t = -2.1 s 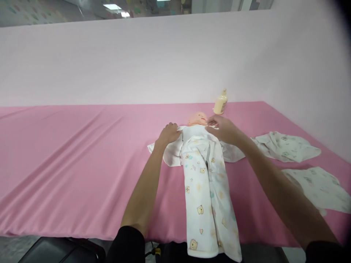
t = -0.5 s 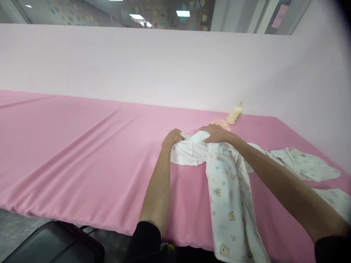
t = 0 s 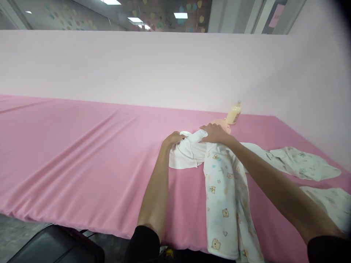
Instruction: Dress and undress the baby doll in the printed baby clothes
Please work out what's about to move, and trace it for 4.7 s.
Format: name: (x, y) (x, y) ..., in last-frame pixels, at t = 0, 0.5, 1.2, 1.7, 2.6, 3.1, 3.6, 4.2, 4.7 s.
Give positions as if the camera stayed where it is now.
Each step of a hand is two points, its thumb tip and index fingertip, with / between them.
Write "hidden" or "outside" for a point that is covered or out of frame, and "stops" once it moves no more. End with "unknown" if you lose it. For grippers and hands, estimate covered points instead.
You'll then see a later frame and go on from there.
bear-print baby shirt: (185, 153) (185, 153) (185, 153) (185, 152) (247, 157) (243, 158) (254, 150) (250, 155) (253, 155)
left hand: (187, 138)/(182, 140) (184, 137)/(181, 137) (180, 141)/(178, 141) (185, 136)/(187, 132) (184, 140)/(178, 140) (196, 129)/(187, 124) (236, 147)/(234, 149) (236, 151)/(238, 146) (234, 149)/(238, 144)
right hand: (200, 140)/(201, 130) (190, 142)/(187, 136) (194, 133)/(191, 128) (188, 131)/(187, 125) (252, 146)/(261, 148) (260, 152)/(258, 155) (281, 142)/(274, 145) (268, 158)/(265, 158) (273, 163)/(274, 163)

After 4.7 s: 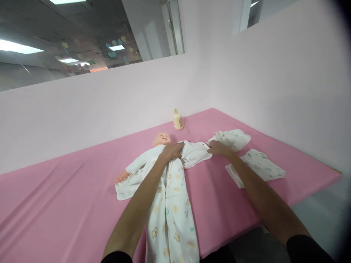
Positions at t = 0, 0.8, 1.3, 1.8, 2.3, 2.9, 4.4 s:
left hand: (178, 156)/(181, 150) (180, 156)/(183, 150) (182, 155)/(185, 152) (180, 153)/(187, 146) (185, 152)/(186, 148) (186, 154)/(188, 150) (190, 148)/(191, 148)
right hand: (211, 153)/(211, 153) (209, 143)/(210, 144) (204, 147)/(205, 145) (210, 143)/(210, 144) (194, 147)/(194, 149) (194, 145)/(195, 148) (202, 139)/(206, 144)

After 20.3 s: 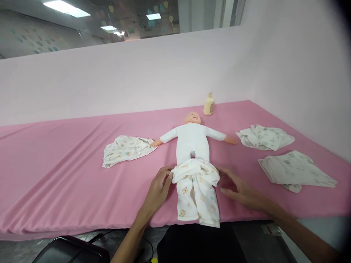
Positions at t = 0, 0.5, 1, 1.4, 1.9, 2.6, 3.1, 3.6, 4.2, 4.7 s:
bear-print baby pants: (197, 190) (197, 189) (197, 190) (200, 192) (200, 195) (201, 198) (202, 208) (207, 220) (208, 224) (209, 227)
left hand: (172, 175)/(175, 176) (190, 221)/(175, 169) (192, 213)/(177, 174) (194, 216)/(175, 173) (192, 219)/(175, 174) (196, 221)/(175, 177) (196, 221)/(178, 188) (190, 221)/(183, 189) (191, 223)/(185, 198) (188, 225)/(181, 223)
right hand: (220, 187)/(214, 168) (210, 184)/(210, 170) (211, 186)/(209, 175) (213, 183)/(210, 179) (214, 184)/(211, 178) (219, 241)/(223, 179) (214, 222)/(221, 179) (212, 220)/(213, 196) (217, 208)/(213, 200) (214, 213)/(218, 225)

